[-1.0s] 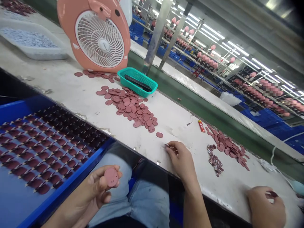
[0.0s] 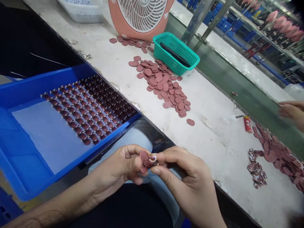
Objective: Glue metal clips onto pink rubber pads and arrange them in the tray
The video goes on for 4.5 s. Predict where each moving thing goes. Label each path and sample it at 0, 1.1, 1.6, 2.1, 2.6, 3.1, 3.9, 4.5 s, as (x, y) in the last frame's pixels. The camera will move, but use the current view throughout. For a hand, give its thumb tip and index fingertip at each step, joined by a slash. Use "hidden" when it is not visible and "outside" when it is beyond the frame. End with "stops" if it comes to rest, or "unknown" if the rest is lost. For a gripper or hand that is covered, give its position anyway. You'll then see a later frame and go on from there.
pink oval rubber pad: (144, 161) (138, 170) (137, 166) (138, 162) (138, 160) (134, 158) (133, 152) (118, 138)
small shiny metal clip: (152, 161) (140, 184) (139, 177) (139, 171) (139, 168) (135, 164) (133, 157) (107, 141)
left hand: (147, 160)/(149, 163) (139, 185)/(142, 167) (134, 175)/(142, 163) (136, 165)/(141, 163) (138, 160)/(140, 162) (131, 159)/(137, 159) (126, 151)/(139, 146) (116, 141)/(116, 143)
right hand: (151, 166)/(151, 163) (145, 187)/(136, 180) (146, 182)/(140, 177) (146, 173)/(140, 168) (144, 171)/(139, 167) (140, 172)/(138, 153) (140, 160)/(136, 157) (117, 150)/(112, 145)

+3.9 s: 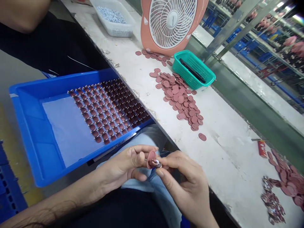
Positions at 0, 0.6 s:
pink oval rubber pad: (151, 158) (136, 142)
small shiny metal clip: (155, 163) (129, 144)
left hand: (149, 156)/(154, 153) (134, 145)/(131, 146)
right hand: (158, 167)/(155, 164) (134, 154)/(131, 148)

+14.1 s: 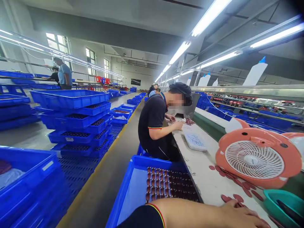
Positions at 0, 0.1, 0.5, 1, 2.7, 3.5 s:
right hand: (225, 177)/(227, 172) (233, 188)/(238, 184) outside unknown

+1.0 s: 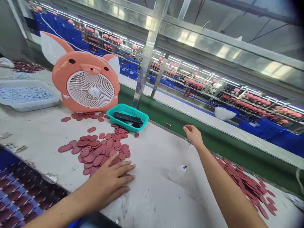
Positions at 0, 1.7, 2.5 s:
translucent glue bottle with needle tip: (178, 173) hidden (180, 167)
left hand: (128, 184)/(134, 178) outside (126, 222)/(135, 218)
right hand: (184, 125)/(186, 123) outside (172, 165)/(174, 160)

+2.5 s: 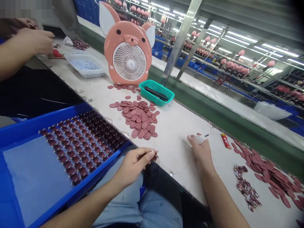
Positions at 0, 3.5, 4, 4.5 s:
translucent glue bottle with needle tip: (198, 140) (194, 220) (188, 205) (192, 210)
left hand: (155, 151)/(159, 155) (148, 174)/(150, 167) stops
right hand: (191, 135)/(194, 133) (181, 203)/(185, 197) (183, 209)/(177, 187) (184, 212)/(179, 190)

